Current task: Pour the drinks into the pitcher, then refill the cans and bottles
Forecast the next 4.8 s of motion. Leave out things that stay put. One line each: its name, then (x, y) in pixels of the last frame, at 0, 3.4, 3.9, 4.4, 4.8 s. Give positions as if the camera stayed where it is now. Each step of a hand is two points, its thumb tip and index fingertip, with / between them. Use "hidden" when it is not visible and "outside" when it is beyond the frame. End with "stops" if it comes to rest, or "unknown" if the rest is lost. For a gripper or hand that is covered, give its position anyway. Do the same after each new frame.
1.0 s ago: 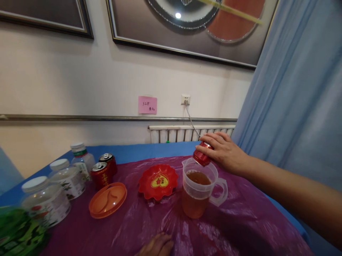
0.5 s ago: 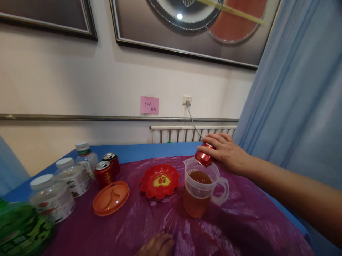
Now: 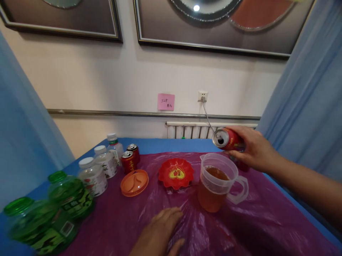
red drink can: (228, 139) (121, 171) stops
red drink can: (243, 165) (242, 147) (228, 148) (231, 143) (228, 143)
right hand: (226, 152)/(223, 132) (237, 153)/(241, 140) (231, 151)/(220, 139) (230, 147)/(217, 145) (223, 151)/(214, 151)

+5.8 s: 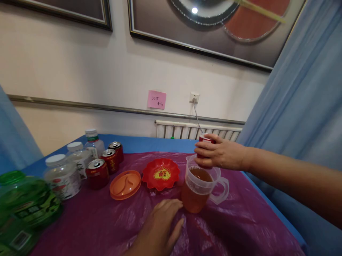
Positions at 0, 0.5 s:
red drink can: (206, 149) (156, 214)
left hand: (177, 221)/(185, 206) (161, 248)/(152, 196)
right hand: (205, 158)/(197, 160) (156, 246)/(162, 196)

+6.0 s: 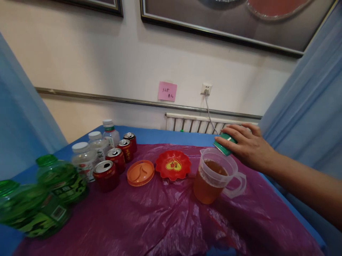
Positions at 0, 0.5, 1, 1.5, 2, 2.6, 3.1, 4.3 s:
teal drink can: (227, 143) (225, 148) (190, 176) (137, 218) (96, 205) (99, 196) stops
orange pitcher lid: (141, 173) (141, 173) (141, 173) (141, 173) (141, 173) (139, 175) (165, 194) (219, 144)
right hand: (230, 145)/(217, 142) (227, 151)/(216, 143) unknown

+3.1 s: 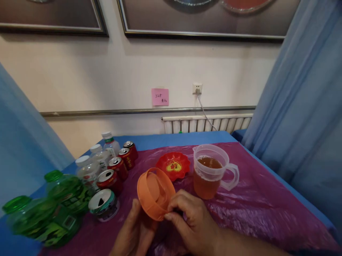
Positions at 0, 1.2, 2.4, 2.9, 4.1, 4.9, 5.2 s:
orange pitcher lid: (156, 193) (204, 140) (207, 152) (203, 156) (191, 160) (197, 158) (202, 156)
left hand: (141, 195)/(156, 189) (198, 132)/(205, 136) (205, 156)/(198, 138) (203, 161)/(198, 149) (198, 158)/(198, 151) (197, 156)/(198, 151) (195, 150)/(199, 149)
right hand: (168, 216)/(168, 221) (242, 185)/(250, 169) (221, 168)/(213, 160) (223, 173)/(215, 161) (220, 173)/(219, 166) (225, 171)/(231, 161) (229, 169)/(229, 177)

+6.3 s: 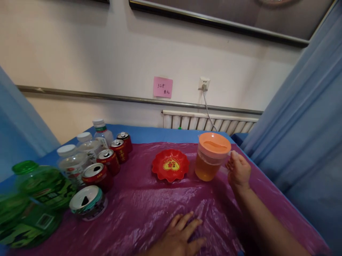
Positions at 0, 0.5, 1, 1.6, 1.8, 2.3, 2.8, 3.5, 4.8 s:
teal drink can: (89, 203) (89, 203) (89, 203) (89, 203) (89, 203) (89, 203) (89, 203) (89, 203) (86, 212)
left hand: outside/(207, 242) (190, 249)/(188, 234) (162, 204)/(152, 220) (168, 160)/(160, 170) (136, 145)/(153, 155) (130, 127)/(145, 149) (133, 129)/(146, 151) (153, 165)/(152, 172) (88, 219)/(62, 208)
right hand: (233, 152)/(234, 163) (232, 155)/(228, 162) (243, 180)/(234, 180) (215, 160)/(200, 176) (224, 150)/(194, 161) (198, 136)/(188, 152) (194, 137)/(185, 154) (185, 143)/(176, 160) (184, 200)/(184, 213)

